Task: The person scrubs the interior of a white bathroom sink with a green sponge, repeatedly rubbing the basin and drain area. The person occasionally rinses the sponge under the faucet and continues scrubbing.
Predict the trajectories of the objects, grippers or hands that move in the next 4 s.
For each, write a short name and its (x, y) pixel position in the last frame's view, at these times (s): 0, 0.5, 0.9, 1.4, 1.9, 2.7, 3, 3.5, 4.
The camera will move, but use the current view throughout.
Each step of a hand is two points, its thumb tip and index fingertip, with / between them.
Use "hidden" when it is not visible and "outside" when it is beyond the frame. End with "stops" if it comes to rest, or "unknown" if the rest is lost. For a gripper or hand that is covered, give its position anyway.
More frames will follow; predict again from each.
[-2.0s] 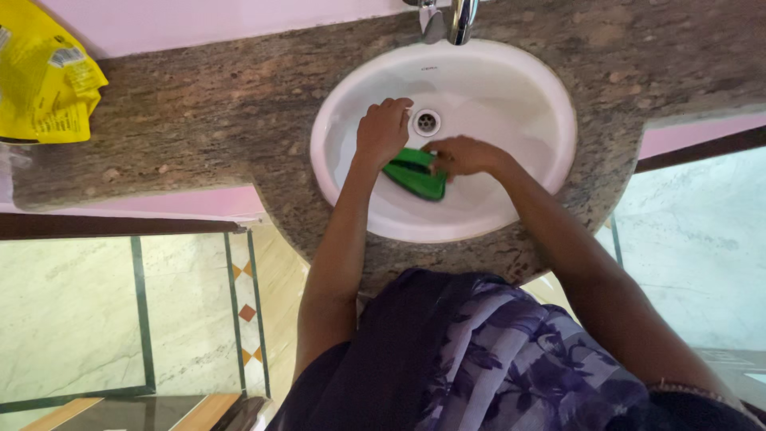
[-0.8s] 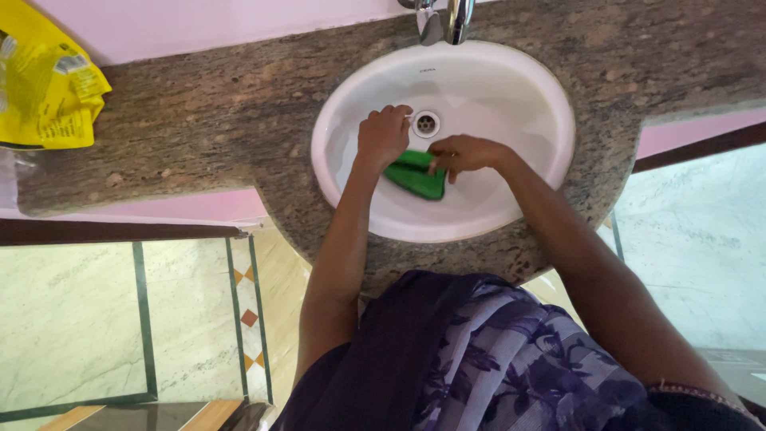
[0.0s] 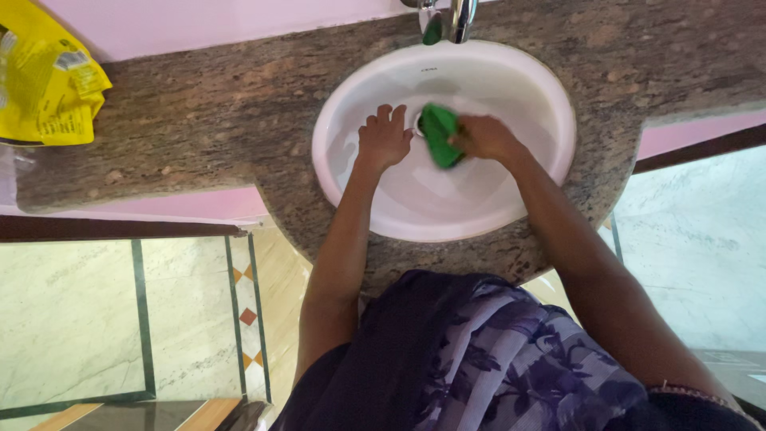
green scrubber with handle: (440, 134) (435, 167) (439, 169) (439, 183) (435, 160) (430, 173) (431, 162) (424, 186) (434, 181)
left hand: (411, 132)/(402, 106) (411, 160)/(415, 152) (421, 177)/(418, 163) (426, 186)/(421, 171) (414, 158)/(414, 150) (420, 161)/(420, 157) (413, 155)/(417, 144) (417, 176)/(418, 166) (416, 187)/(422, 165)
right hand: (451, 142)/(459, 134) (443, 161)/(438, 146) (446, 163)/(441, 152) (444, 168)/(438, 163) (442, 153)/(434, 138) (446, 167)/(444, 153) (444, 159)/(448, 150) (449, 179)/(449, 169) (457, 182)/(445, 160)

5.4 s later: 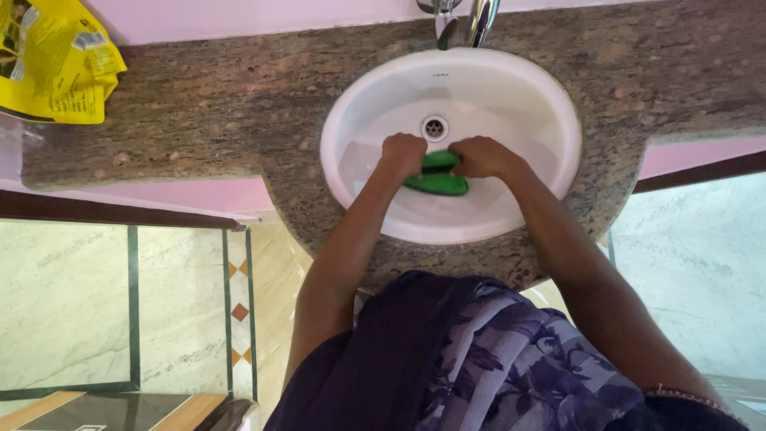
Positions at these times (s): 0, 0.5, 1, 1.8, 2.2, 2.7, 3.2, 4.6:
green scrubber with handle: (437, 175) (444, 191) (455, 175) (437, 185) (437, 168) (444, 173) (455, 196) (457, 180)
left hand: (416, 177)/(415, 157) (418, 198)/(416, 182) (425, 182)/(425, 171) (421, 159)/(419, 146) (418, 151)/(426, 139) (419, 154)/(428, 146) (437, 183)/(438, 176) (445, 172)/(448, 152)
right hand: (455, 177)/(456, 162) (467, 188)/(465, 174) (475, 170)/(474, 157) (450, 189)/(462, 196) (451, 184)/(453, 173) (435, 173)/(435, 117) (442, 181)/(448, 160) (469, 173)/(454, 150)

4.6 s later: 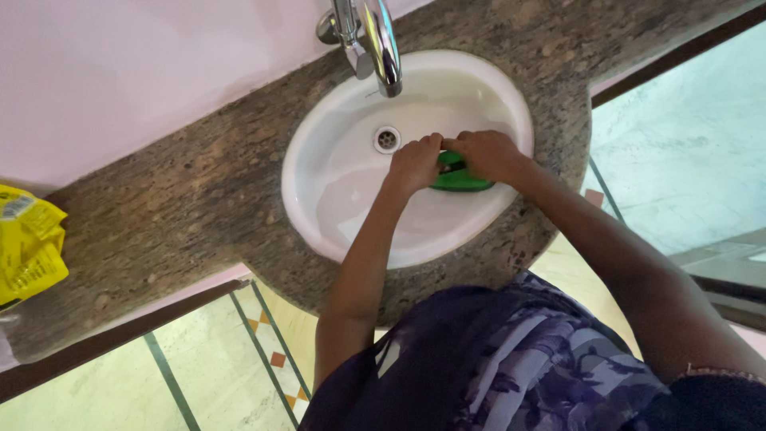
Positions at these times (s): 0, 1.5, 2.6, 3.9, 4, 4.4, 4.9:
green scrubber with handle: (456, 172) (455, 181) (463, 171) (438, 168) (442, 135) (437, 142) (440, 126)
left hand: (441, 169)/(436, 147) (439, 177)/(438, 128) (445, 178)/(437, 127) (429, 155)/(415, 132) (428, 137)/(408, 118) (419, 152)/(410, 133) (424, 170)/(414, 123)
right hand: (466, 161)/(441, 143) (464, 168)/(459, 158) (469, 163)/(457, 140) (439, 159)/(438, 149) (444, 146)/(447, 135) (438, 147)/(443, 139) (446, 144)/(441, 130)

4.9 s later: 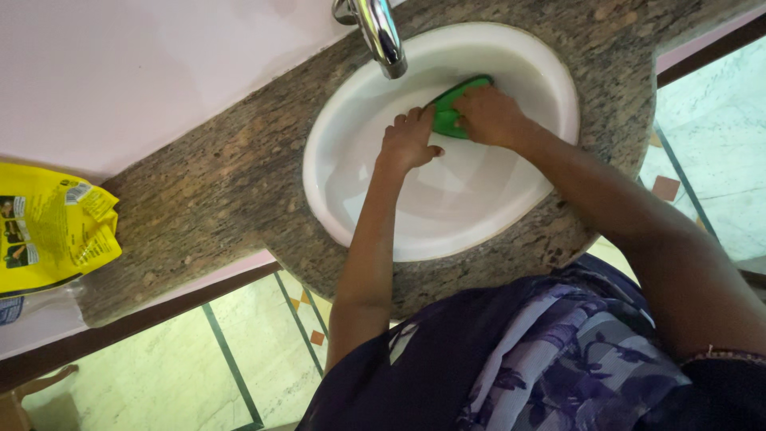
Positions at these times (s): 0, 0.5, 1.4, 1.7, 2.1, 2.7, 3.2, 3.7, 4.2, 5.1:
green scrubber with handle: (456, 109) (449, 162) (447, 179) (441, 148) (442, 174) (457, 169) (454, 169) (459, 164) (448, 161) (464, 159)
left hand: (439, 155)/(430, 106) (431, 156)/(430, 142) (439, 178)/(430, 164) (437, 168)/(432, 157) (435, 170)/(427, 166) (459, 165)/(453, 148) (453, 127)/(449, 105) (450, 129)/(446, 109) (451, 161)/(442, 146) (448, 154)/(459, 140)
right hand: (461, 127)/(457, 113) (454, 152)/(458, 144) (453, 171)/(449, 156) (465, 140)/(456, 134) (459, 159)/(453, 151) (477, 155)/(465, 147) (469, 158)/(466, 148) (472, 153)/(469, 143) (475, 135)/(471, 120) (476, 131)/(472, 118)

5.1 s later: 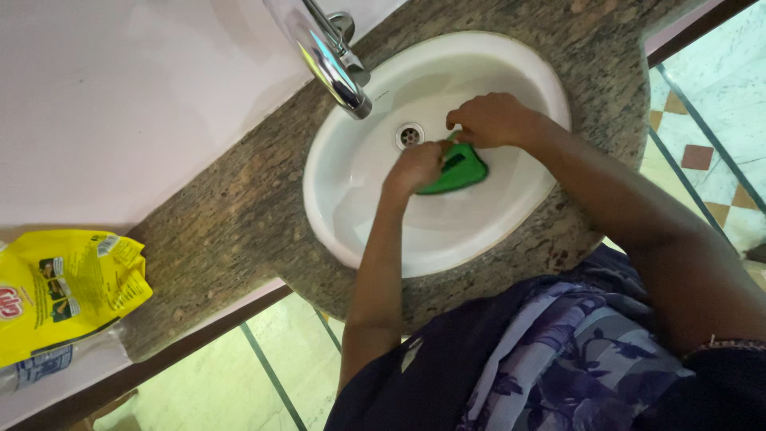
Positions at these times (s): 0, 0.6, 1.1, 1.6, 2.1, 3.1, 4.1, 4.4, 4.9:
green scrubber with handle: (455, 168) (397, 145) (399, 142) (453, 149) (475, 161) (420, 133) (470, 160) (447, 148) (450, 111)
left hand: (438, 165)/(448, 150) (410, 156)/(411, 140) (401, 147)/(401, 140) (429, 156)/(428, 149) (446, 162)/(448, 151) (421, 147)/(414, 125) (445, 161)/(441, 157) (427, 153)/(429, 144) (423, 126)/(416, 108)
right hand: (459, 141)/(454, 129) (460, 141)/(456, 127) (458, 142)/(454, 128) (460, 142)/(462, 129) (448, 122)/(444, 109) (446, 106)/(446, 101) (451, 146)/(436, 125) (455, 155)/(434, 127) (463, 105)/(467, 90)

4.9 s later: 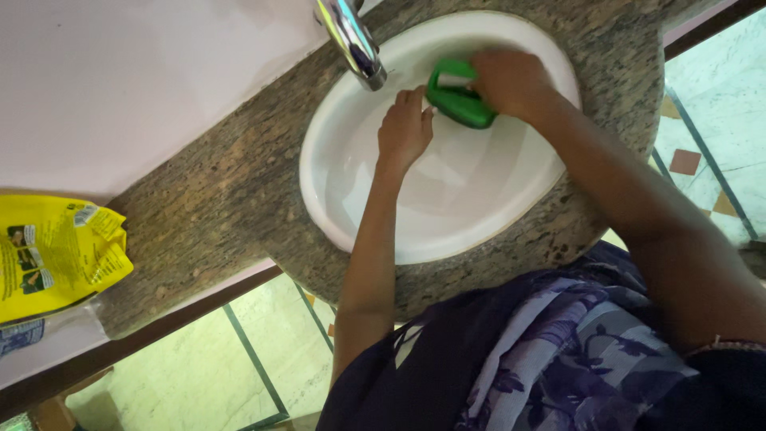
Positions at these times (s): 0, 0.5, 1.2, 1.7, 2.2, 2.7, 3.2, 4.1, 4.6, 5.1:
green scrubber with handle: (461, 95) (459, 134) (427, 201) (438, 167) (454, 130) (455, 122) (450, 136) (441, 129) (432, 148) (440, 130)
left hand: (432, 110)/(426, 90) (433, 102)/(427, 80) (446, 116)/(440, 94) (432, 133)/(438, 126) (428, 137)/(432, 130) (431, 132)/(438, 114) (425, 124)/(436, 106) (424, 104)/(426, 87) (427, 106)/(424, 90) (428, 114)/(425, 96)
right hand: (475, 89)/(480, 73) (467, 129)/(471, 115) (433, 182)/(446, 178) (448, 159)/(455, 146) (461, 134)/(466, 123) (459, 127)/(471, 116) (458, 135)/(466, 118) (455, 140)/(458, 118) (451, 152)/(443, 136) (447, 139)/(445, 125)

